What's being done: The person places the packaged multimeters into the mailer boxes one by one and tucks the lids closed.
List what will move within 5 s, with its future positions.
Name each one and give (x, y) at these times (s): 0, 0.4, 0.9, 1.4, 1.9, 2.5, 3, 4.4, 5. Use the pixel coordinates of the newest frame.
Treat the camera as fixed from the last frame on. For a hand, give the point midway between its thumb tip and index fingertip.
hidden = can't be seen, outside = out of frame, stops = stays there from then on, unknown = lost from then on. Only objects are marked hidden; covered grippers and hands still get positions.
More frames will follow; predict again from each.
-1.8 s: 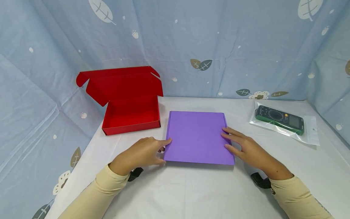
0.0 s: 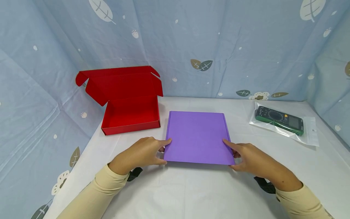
purple mailer box: (199, 137) (199, 137) (198, 137) (198, 137) (198, 137) (198, 137) (198, 137) (198, 135) (199, 127)
left hand: (167, 153) (167, 153) (167, 153) (168, 151) (167, 152) (168, 150) (170, 148) (170, 146) (172, 137)
right hand: (227, 156) (228, 155) (227, 155) (223, 151) (223, 150) (223, 150) (223, 151) (224, 150) (225, 141)

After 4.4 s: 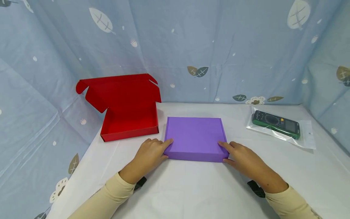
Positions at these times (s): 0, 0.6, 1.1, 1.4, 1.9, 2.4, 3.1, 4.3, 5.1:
purple mailer box: (195, 139) (196, 131) (197, 125) (197, 122) (198, 118) (197, 114) stops
left hand: (167, 151) (170, 141) (172, 133) (174, 130) (175, 125) (175, 121) (176, 119) (149, 126) (148, 131)
right hand: (221, 154) (222, 145) (221, 137) (221, 132) (221, 127) (219, 123) (219, 120) (266, 122) (268, 123)

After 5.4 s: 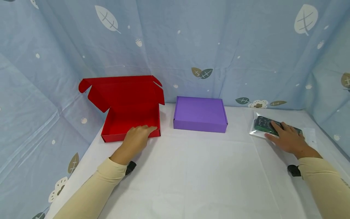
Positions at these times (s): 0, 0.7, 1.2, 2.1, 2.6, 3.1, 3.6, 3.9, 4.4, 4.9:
red mailer box: (130, 113) (131, 119) (134, 124) (139, 129) (141, 131) (145, 133) (154, 134) (159, 135) (170, 138) (179, 139)
green multimeter in clear bag: (279, 130) (277, 132) (278, 133) (280, 138) (282, 142) (281, 146) (275, 150) (272, 152) (270, 157) (268, 160)
left hand: (150, 135) (150, 144) (152, 152) (158, 161) (160, 164) (164, 166) (173, 169) (179, 171) (189, 175) (199, 177)
right hand: (272, 128) (275, 134) (276, 135) (278, 137) (278, 140) (274, 144) (266, 148) (263, 151) (260, 155) (257, 159)

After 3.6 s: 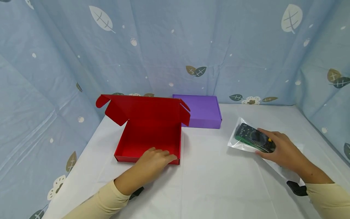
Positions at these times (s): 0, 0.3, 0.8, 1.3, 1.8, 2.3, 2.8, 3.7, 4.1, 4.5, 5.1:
red mailer box: (150, 131) (155, 132) (166, 134) (175, 135) (182, 136) (183, 136) (183, 135) (183, 135) (187, 137) (190, 137) (191, 137)
green multimeter in clear bag: (265, 143) (262, 145) (260, 149) (258, 151) (257, 155) (257, 160) (256, 166) (227, 156) (215, 153) (205, 151) (196, 146)
left hand: (169, 164) (175, 166) (185, 169) (194, 171) (202, 172) (192, 162) (160, 142) (152, 140) (154, 142) (157, 143) (157, 143)
right hand: (258, 142) (255, 144) (252, 148) (249, 152) (247, 156) (246, 162) (244, 167) (217, 158) (206, 154) (197, 154) (188, 149)

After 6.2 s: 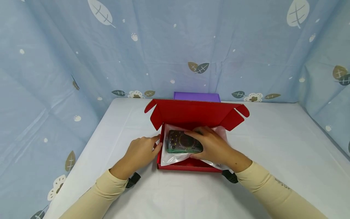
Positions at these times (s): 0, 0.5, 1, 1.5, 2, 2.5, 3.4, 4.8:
left hand: (160, 142) (160, 142) (159, 142) (159, 142) (159, 142) (160, 142) (160, 141) (158, 129)
right hand: (186, 146) (185, 147) (185, 147) (185, 149) (184, 150) (184, 150) (221, 136) (234, 120)

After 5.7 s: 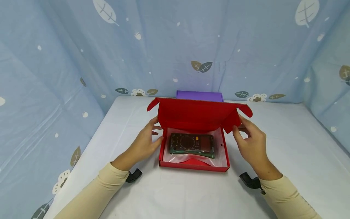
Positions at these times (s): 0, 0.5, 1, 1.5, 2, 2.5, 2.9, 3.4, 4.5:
right hand: (235, 121) (234, 120) (234, 120) (232, 121) (232, 122) (230, 123) (229, 125) (229, 126) (229, 129)

